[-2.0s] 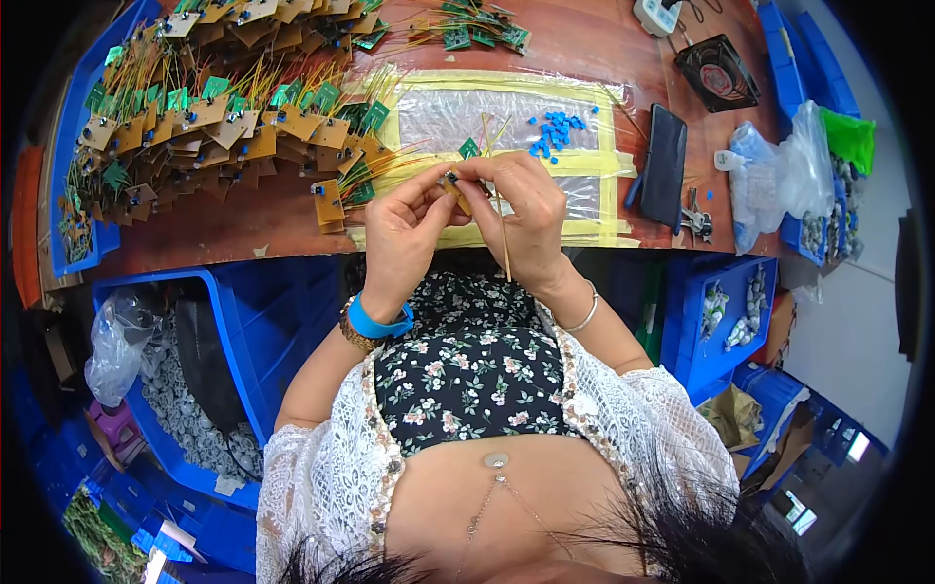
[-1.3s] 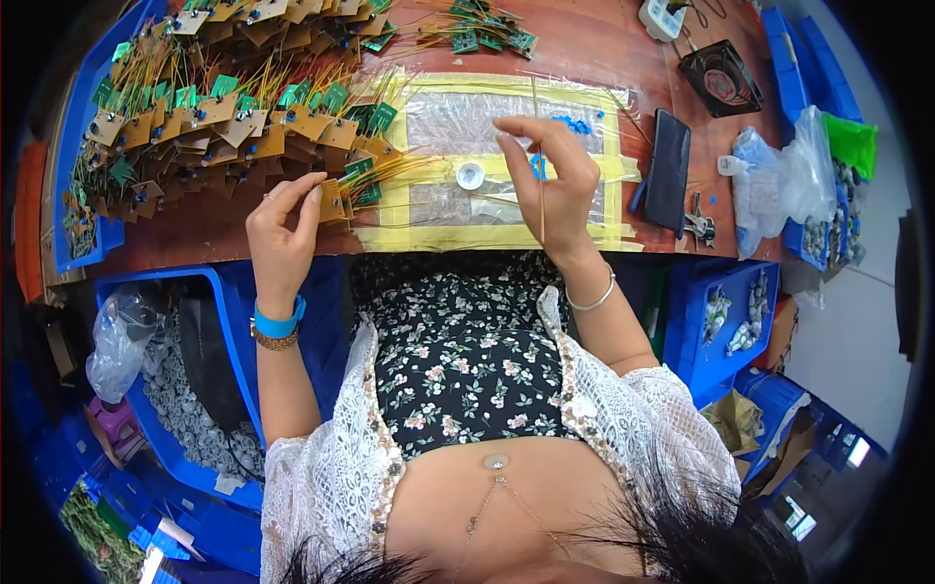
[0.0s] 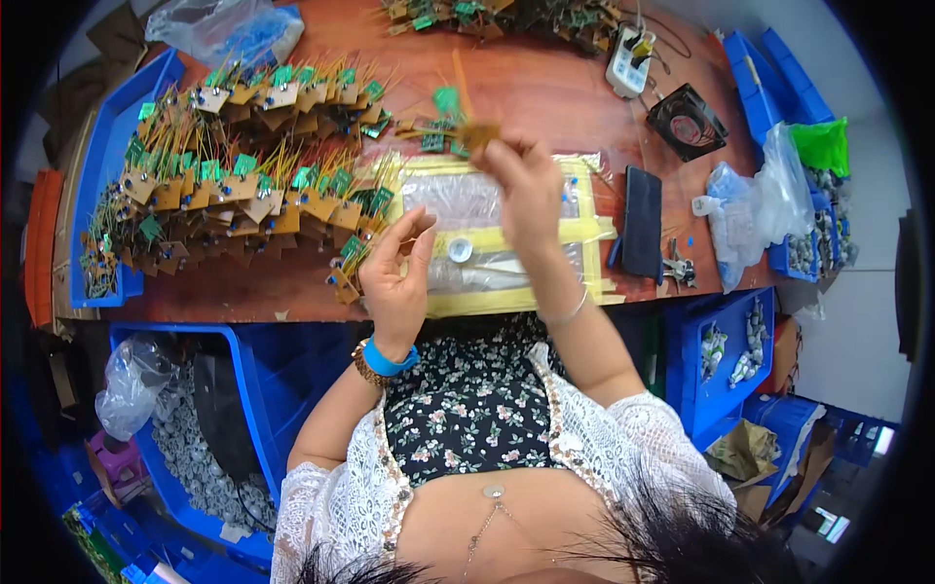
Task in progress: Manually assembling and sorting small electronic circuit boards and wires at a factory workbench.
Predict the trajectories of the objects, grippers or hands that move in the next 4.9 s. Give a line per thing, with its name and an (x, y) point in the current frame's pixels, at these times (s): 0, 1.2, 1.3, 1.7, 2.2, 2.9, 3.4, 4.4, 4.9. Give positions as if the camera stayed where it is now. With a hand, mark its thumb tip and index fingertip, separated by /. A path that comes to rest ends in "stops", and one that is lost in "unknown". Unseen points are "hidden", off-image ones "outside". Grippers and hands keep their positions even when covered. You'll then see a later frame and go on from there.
thin wooden stick: hidden (529, 278) (523, 271) (533, 276) (569, 288) (497, 263) (503, 265) (500, 270) (521, 230)
brown circuit board wired to green board: (476, 137) (427, 238) (434, 241) (460, 250) (450, 243) (460, 251) (462, 258) (463, 266) (354, 264)
left hand: (431, 237)/(423, 210) (424, 251)/(415, 218) (431, 255)/(422, 220) (456, 263)/(450, 227) (446, 258)/(441, 224) (460, 265)/(460, 235) (462, 267)/(462, 236) (459, 265)/(465, 237) (343, 257)/(350, 240)
right hand: (498, 143)/(500, 138) (501, 243)/(482, 256) (522, 245)/(489, 259) (523, 247)/(482, 260) (519, 231)/(515, 226) (474, 259)/(473, 254) (480, 258)/(480, 247) (478, 260)/(476, 250) (482, 208)/(483, 193)

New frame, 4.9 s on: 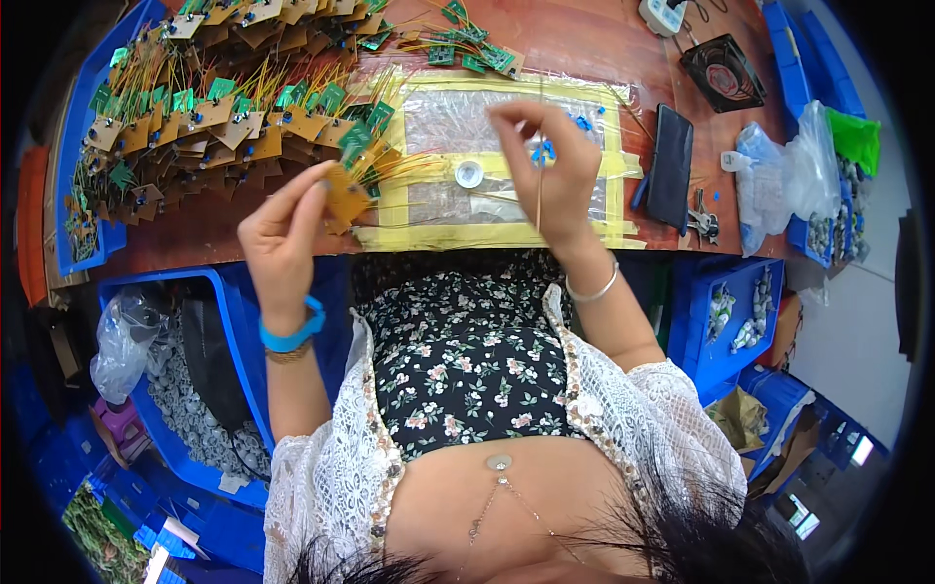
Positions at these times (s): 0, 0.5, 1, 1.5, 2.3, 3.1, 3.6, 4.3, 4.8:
thin wooden stick: (541, 158) (509, 90) (508, 101) (586, 261) (544, 212) (561, 238) (544, 187) (523, 206) (521, 206)
brown circuit board with yellow wires: hidden hidden (457, 135) (428, 155) (439, 160) (462, 170) (464, 173) (470, 174) (474, 181)
left hand: (330, 187)/(338, 166) (314, 188)/(312, 164) (468, 157)/(465, 134) (426, 153)/(419, 122) (438, 167)/(431, 133) (463, 183)/(457, 141) (466, 184)/(458, 144) (481, 192)/(476, 150) (484, 197)/(478, 155)
right hand: (494, 129)/(496, 113) (494, 78)/(506, 64) (495, 128)/(490, 119) (575, 198)/(520, 176) (559, 189)/(504, 198) (532, 196)/(511, 191) (528, 161)/(529, 147) (493, 182)/(496, 168) (498, 180)/(496, 170)

